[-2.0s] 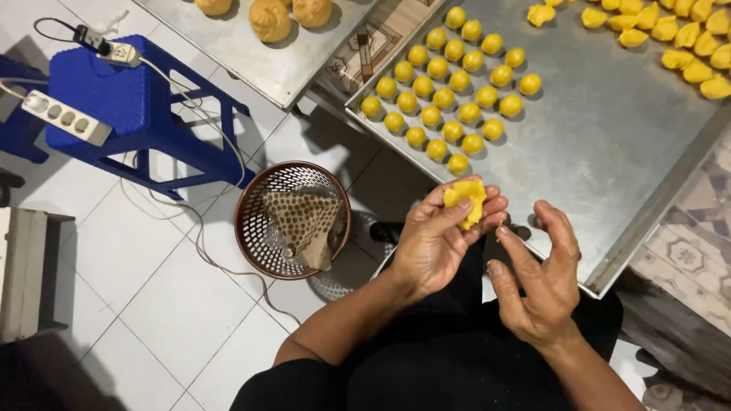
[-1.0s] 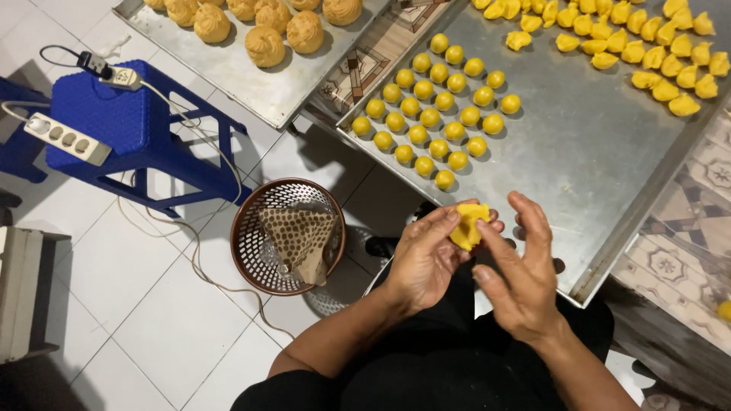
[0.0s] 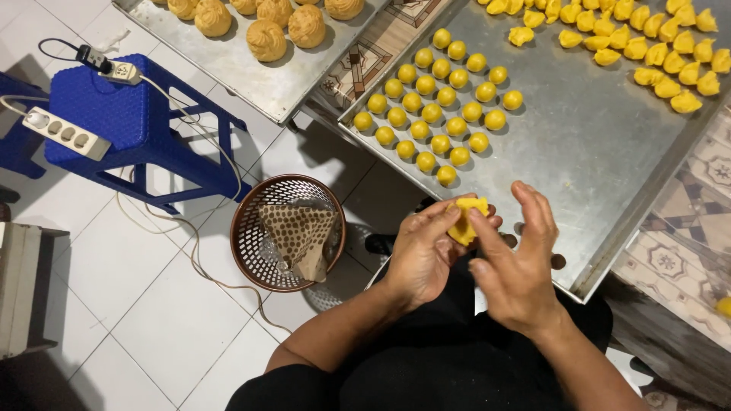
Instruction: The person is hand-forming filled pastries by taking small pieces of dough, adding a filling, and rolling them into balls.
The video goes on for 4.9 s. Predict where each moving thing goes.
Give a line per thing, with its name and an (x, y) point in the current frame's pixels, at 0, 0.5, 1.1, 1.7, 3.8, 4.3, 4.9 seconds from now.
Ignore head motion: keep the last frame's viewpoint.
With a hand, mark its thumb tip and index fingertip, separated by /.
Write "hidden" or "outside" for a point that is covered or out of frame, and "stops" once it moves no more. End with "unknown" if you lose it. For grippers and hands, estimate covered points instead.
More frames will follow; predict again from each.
yellow dough piece: (467, 219) (465, 225) (454, 226) (455, 210) (440, 228) (446, 228) (480, 204)
left hand: (460, 202)/(474, 193) (442, 196)/(475, 199) (450, 199)/(467, 193) (437, 212)/(453, 187) (439, 226)/(448, 215) (448, 220)/(458, 206) (474, 188)/(489, 174)
right hand: (470, 258)/(470, 211) (500, 255)/(488, 206) (449, 252)/(452, 215) (461, 226)/(466, 196) unknown

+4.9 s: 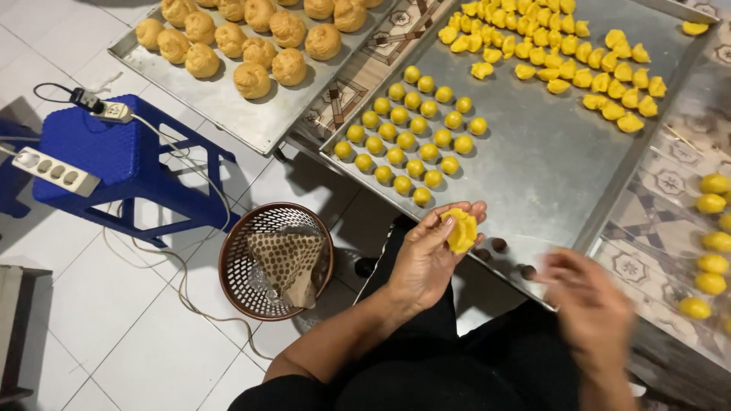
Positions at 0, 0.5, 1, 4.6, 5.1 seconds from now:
yellow dough piece: (459, 229) (462, 241) (471, 270) (442, 226) (446, 225)
left hand: (453, 215)/(467, 202) (458, 235)/(468, 210) (469, 273)/(487, 259) (430, 219)/(449, 201) (431, 212)/(450, 194)
right hand: (545, 283)/(561, 249) (469, 253)/(469, 235) (483, 289)/(477, 257) outside (491, 247)/(496, 229)

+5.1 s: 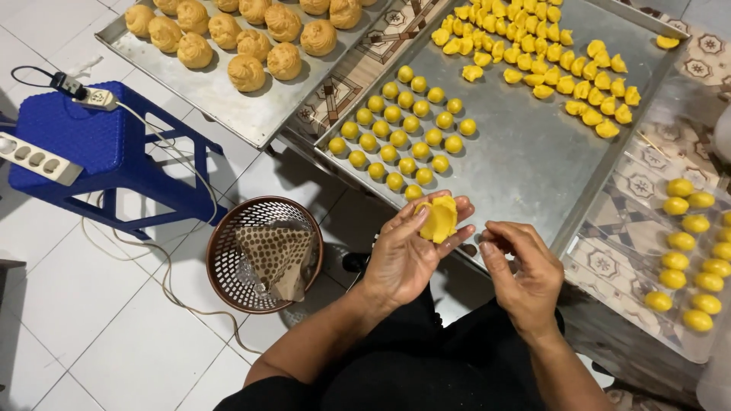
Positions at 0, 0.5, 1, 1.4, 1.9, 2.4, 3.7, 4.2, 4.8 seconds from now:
yellow dough piece: (439, 218) (442, 222) (432, 224) (469, 237) (446, 227) (441, 226) (434, 234) (424, 234) (408, 225)
left hand: (425, 206)/(443, 189) (432, 210)/(449, 198) (421, 212)/(434, 203) (467, 234)/(479, 218) (437, 223)/(452, 203) (454, 234)/(453, 202) (431, 225)/(441, 217) (429, 231)/(432, 215) (408, 221)/(414, 208)
right hand: (481, 239)/(486, 222) (480, 231)/(475, 228) (428, 247)/(427, 220) (492, 256)/(472, 194) (467, 247)/(473, 212) (445, 234)/(447, 223) (463, 256)/(469, 228) (459, 254)/(465, 224) (516, 233)/(515, 216)

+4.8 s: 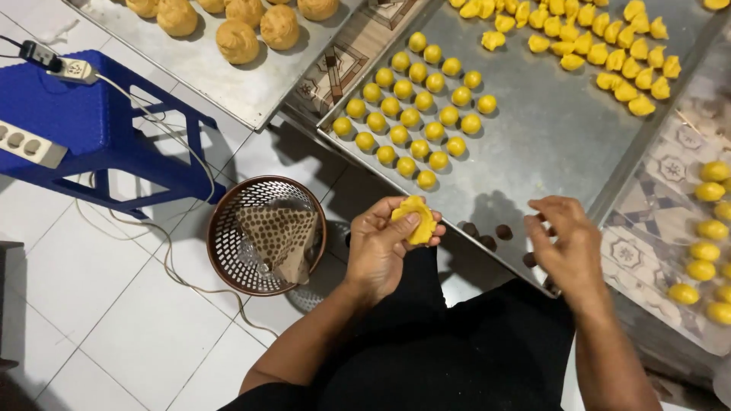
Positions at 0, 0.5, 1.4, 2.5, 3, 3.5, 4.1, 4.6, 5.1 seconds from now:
yellow dough piece: (415, 220) (421, 214) (423, 218) (427, 221) (431, 225) (427, 228) (425, 238) (423, 235) (424, 231)
dark brown filling ball: (504, 232) (499, 235) hidden hidden (423, 227) (419, 225) (424, 237) (425, 230) (426, 224)
left hand: (415, 217)/(421, 201) (409, 220)/(419, 201) (413, 220)/(421, 201) (424, 214)/(433, 206) (431, 233)/(428, 201) (422, 232)/(429, 204) (433, 254)/(419, 206) (423, 249)/(426, 216) (425, 230)/(427, 207)
right hand: (530, 224)/(530, 205) (503, 250)/(496, 230) (431, 239)/(425, 219) (424, 235)/(430, 204) (437, 239)/(436, 199) (444, 244)/(439, 204) (439, 249)/(435, 214) (429, 244)/(420, 217) (437, 253)/(438, 217)

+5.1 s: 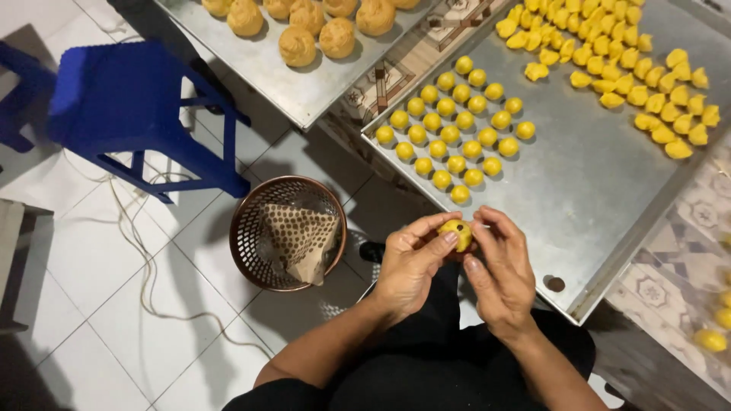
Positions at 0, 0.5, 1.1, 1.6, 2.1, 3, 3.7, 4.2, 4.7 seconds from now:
yellow dough piece: (456, 235) (457, 236) (455, 249) (442, 247) (438, 247) (433, 237) (452, 238) (450, 242) (448, 246)
left hand: (457, 234)/(459, 213) (465, 242)/(460, 219) (456, 240)/(458, 230) (443, 236)/(445, 229) (442, 244)/(446, 215) (432, 244)/(439, 220) (446, 239)/(450, 214) (451, 244)/(455, 211) (447, 240)/(450, 230)
right hand: (468, 257)/(473, 222) (461, 245)/(463, 221) (451, 266)/(457, 231) (440, 260)/(447, 235) (448, 269)/(451, 241) (436, 255)/(432, 222) (453, 252)/(456, 219) (449, 257)/(454, 222) (456, 250)/(454, 227)

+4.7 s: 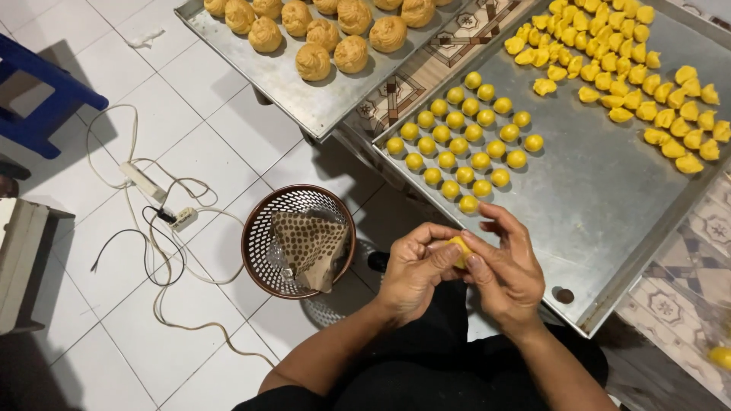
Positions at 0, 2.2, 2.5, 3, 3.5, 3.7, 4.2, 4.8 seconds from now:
yellow dough piece: (459, 251) (507, 266) (502, 268) (492, 272) (484, 275) (480, 277) (478, 271) (472, 279)
left hand: (458, 245)/(461, 236) (499, 239)/(531, 236) (459, 234)/(506, 213) (436, 207)/(491, 190) (464, 217)/(505, 206) (454, 209)/(506, 199) (466, 210)/(516, 201) (437, 213)/(491, 198)
right hand: (467, 255)/(465, 232) (527, 258)/(546, 193) (447, 273)/(446, 220) (452, 305)/(458, 255) (453, 295)/(450, 253) (482, 294)/(479, 244) (442, 297)/(450, 241) (453, 315)/(443, 268)

